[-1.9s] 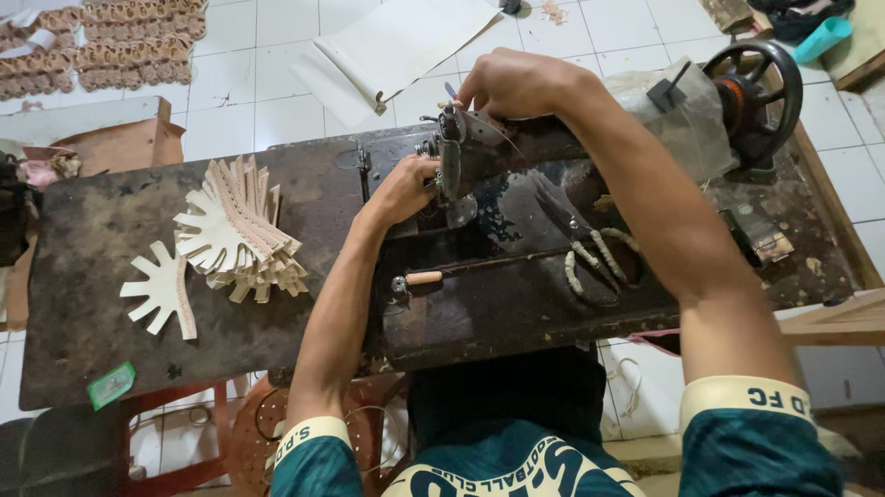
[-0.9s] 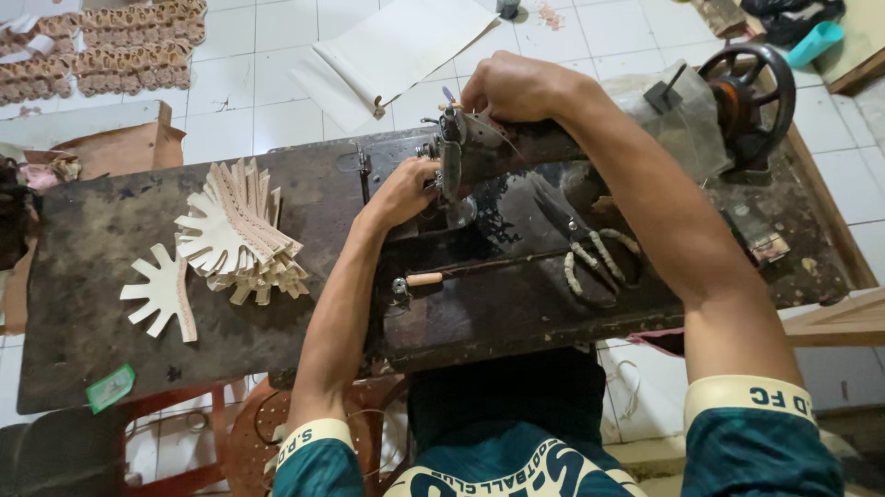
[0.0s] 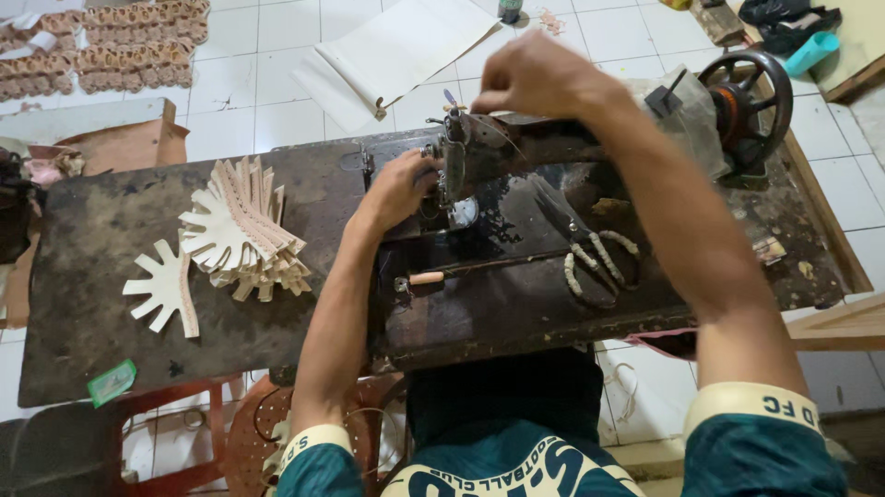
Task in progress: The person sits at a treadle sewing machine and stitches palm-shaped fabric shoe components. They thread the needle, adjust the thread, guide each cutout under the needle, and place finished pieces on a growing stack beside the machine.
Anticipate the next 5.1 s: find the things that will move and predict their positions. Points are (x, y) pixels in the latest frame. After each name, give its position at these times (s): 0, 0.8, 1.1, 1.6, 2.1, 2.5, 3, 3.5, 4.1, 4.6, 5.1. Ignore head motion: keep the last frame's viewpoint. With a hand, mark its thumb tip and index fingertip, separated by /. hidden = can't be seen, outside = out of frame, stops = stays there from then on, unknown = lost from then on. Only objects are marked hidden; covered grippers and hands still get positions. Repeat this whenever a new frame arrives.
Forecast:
green-handled screwdriver: hidden (507, 203) (497, 198) (472, 193) (462, 185) (447, 176) hidden hidden hidden hidden hidden
left hand: (433, 178)/(440, 165) (464, 224)/(457, 222) (459, 221)/(452, 219) (458, 213)/(457, 197) (452, 206)/(452, 189) (448, 199)/(452, 191) (452, 183)/(448, 173) (458, 210)/(452, 197) (447, 202)/(444, 189) (454, 217)/(462, 204) (478, 221)/(478, 215)
right hand: (478, 108)/(491, 104) (501, 220)/(508, 196) (489, 212)/(495, 190) (470, 208)/(470, 179) (462, 204)/(459, 170) (435, 191)/(467, 178) (458, 174)/(456, 151) (451, 212)/(455, 189) (463, 197)/(445, 182) (466, 215)/(486, 200) (472, 220)/(495, 203)

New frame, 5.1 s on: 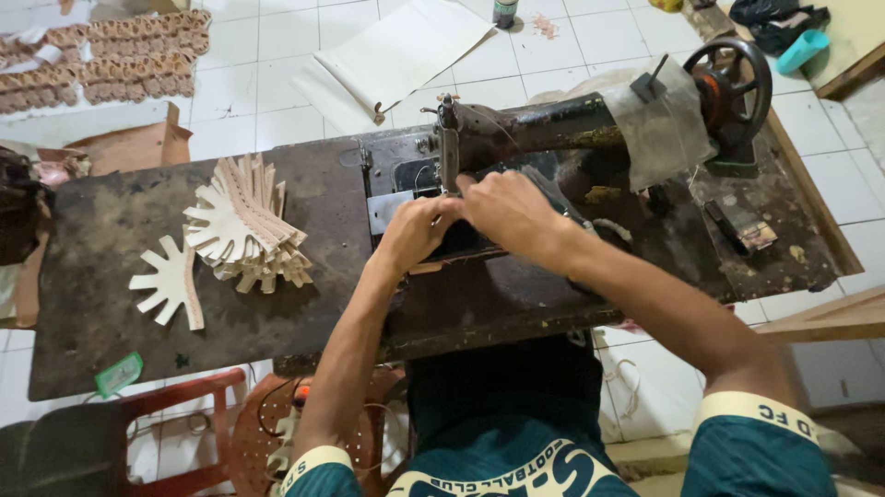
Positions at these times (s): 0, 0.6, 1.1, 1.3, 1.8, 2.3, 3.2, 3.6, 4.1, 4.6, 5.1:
green-handled screwdriver: hidden (463, 178) (464, 178) (463, 175) (522, 8) hidden hidden hidden hidden hidden hidden
left hand: (458, 214)/(459, 208) (463, 198)/(457, 194) (458, 200)/(454, 192) (460, 197)/(459, 187) (420, 140)/(419, 125) (438, 170)/(449, 145) (444, 173)/(455, 155) (439, 173)/(453, 158) (444, 174)/(457, 152) (446, 173)/(455, 152) (444, 176)/(457, 159)
right hand: (451, 211)/(474, 195) (457, 193)/(469, 171) (460, 196)/(461, 173) (458, 191)/(462, 171) (499, 7)/outside (456, 96)/(459, 87) (467, 103)/(455, 88) (476, 93)/(465, 89) (469, 90)/(453, 91) (484, 100)/(459, 101) (486, 98)/(467, 99)

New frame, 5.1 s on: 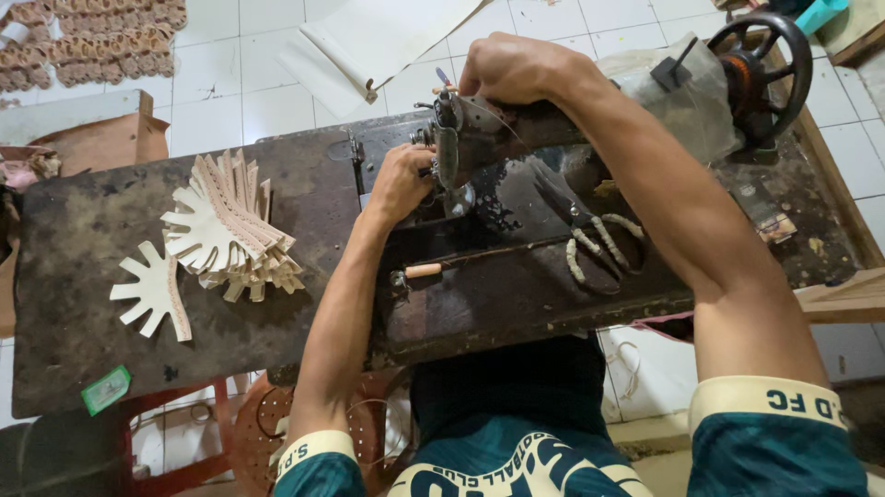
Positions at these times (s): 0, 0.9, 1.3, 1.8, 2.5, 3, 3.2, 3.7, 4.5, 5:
green-handled screwdriver: hidden hidden hidden hidden (407, 102) (477, 238) (550, 284) (715, 270) hidden hidden
black spoked handwheel: (761, 79) (761, 79) (761, 79) (761, 79) (761, 79) (761, 79) (761, 79) (761, 79) (722, 82) (748, 67)
white sewing thread: hidden hidden hidden hidden hidden hidden (467, 239) hidden hidden (445, 240)
left hand: (439, 178)/(453, 160) (448, 174)/(456, 160) (441, 174)/(456, 152) (440, 183)/(454, 161) (419, 154)/(423, 147) (454, 282)/(465, 271) (507, 319)/(511, 305) (438, 194)/(428, 181) (435, 247)/(431, 240) (463, 304)/(463, 301)
right hand: (482, 95)/(462, 95) (472, 97)/(466, 96) (490, 85)/(451, 89) (477, 97)/(459, 95) (474, 71)/(478, 52) (504, 285)/(508, 241) (523, 297)/(517, 269) (701, 276)/(686, 252) (767, 20)/(737, 10) (765, 36)/(776, 21)

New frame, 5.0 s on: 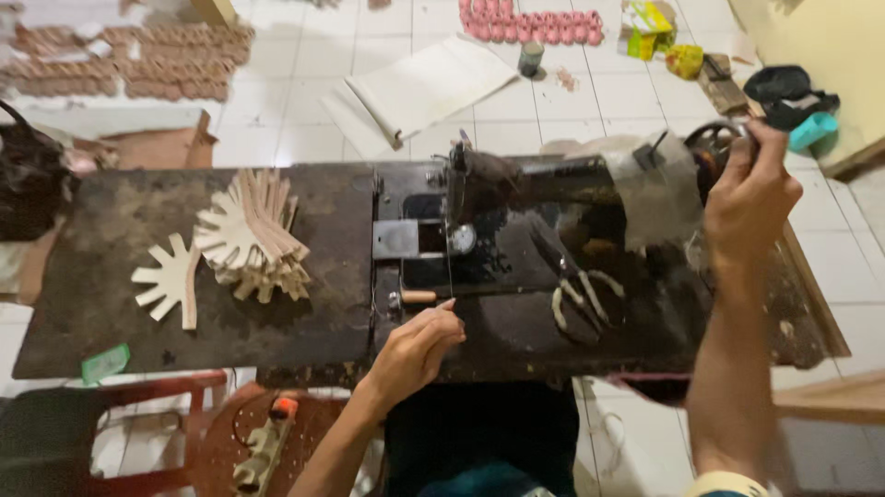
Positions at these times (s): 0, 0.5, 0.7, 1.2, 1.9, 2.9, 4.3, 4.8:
large scissors with wrapped handles: (567, 273) (567, 273) (567, 273) (567, 273) (567, 273) (569, 285) (571, 299) (569, 302)
white sewing thread: (451, 276) (438, 274) (444, 269) (466, 292) (459, 288) (419, 292) (450, 295) (464, 321)
left hand: (458, 335)/(459, 332) (460, 337)/(453, 330) (462, 324)/(455, 319) (482, 365)/(488, 364) (496, 359)/(502, 344) (428, 362)/(425, 352) (492, 396)/(483, 398) (457, 443)/(485, 444)
right hand: (736, 143)/(745, 133) (751, 172)/(772, 163) (728, 180)/(773, 162) (712, 166)/(723, 145) (541, 366)/(534, 355) (576, 314)/(590, 279) (560, 317)/(584, 291) (558, 319)/(584, 286)

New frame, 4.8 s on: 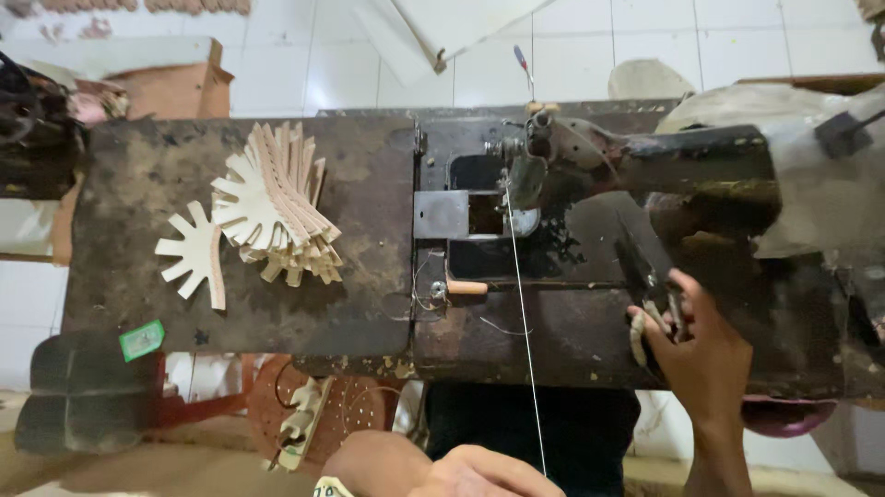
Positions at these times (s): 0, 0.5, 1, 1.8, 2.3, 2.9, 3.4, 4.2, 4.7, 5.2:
large scissors with wrapped handles: (650, 290) (576, 269) (566, 286) (645, 279) stops
white sewing thread: (526, 324) (482, 296) (482, 260) hidden hidden hidden hidden hidden hidden hidden
left hand: (514, 485)/(547, 486) (537, 432)/(528, 425) (494, 329)/(491, 320) (488, 217)/(487, 208) (489, 217)/(491, 205) (488, 214)/(489, 205) (486, 217)/(487, 206) (490, 218)/(490, 207) (493, 215)/(490, 202) (496, 213)/(492, 201)
right hand: (636, 313)/(675, 276) (589, 304)/(580, 266) (583, 318)/(569, 279) (677, 307)/(705, 276) outside outside outside outside (514, 226)/(531, 220) (517, 213)/(526, 197)

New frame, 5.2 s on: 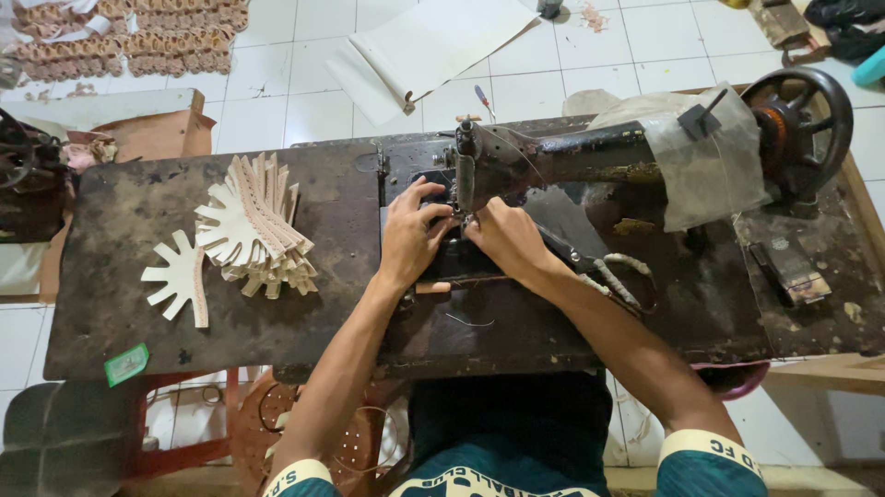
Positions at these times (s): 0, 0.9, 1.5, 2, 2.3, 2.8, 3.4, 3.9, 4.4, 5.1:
metal bobbin case: hidden hidden (403, 292) (406, 292) (402, 292) (399, 306) (485, 331) (497, 331) (491, 330) (488, 310)
small metal bobbin: hidden hidden hidden hidden (413, 301) (419, 314) (577, 278) (504, 333) (497, 330) (528, 319)
white sewing thread: hidden (503, 235) (516, 251) (436, 258) stops
left hand: (453, 223)/(450, 213) (460, 217)/(458, 210) (411, 303)/(395, 284) (408, 304)/(397, 277) (402, 306)/(394, 282) (390, 312)/(389, 286) (480, 332)/(490, 323) (491, 339)/(504, 308) (488, 340)/(496, 306) (486, 329)/(487, 293)
right hand: (474, 223)/(480, 208) (535, 246)/(520, 241) (572, 274)/(554, 275) (420, 306)/(411, 279) (430, 287)/(425, 274) (424, 321)/(426, 301) (592, 279)/(573, 274) (520, 344)/(508, 321) (512, 336)/(510, 321) (526, 331)/(531, 305)

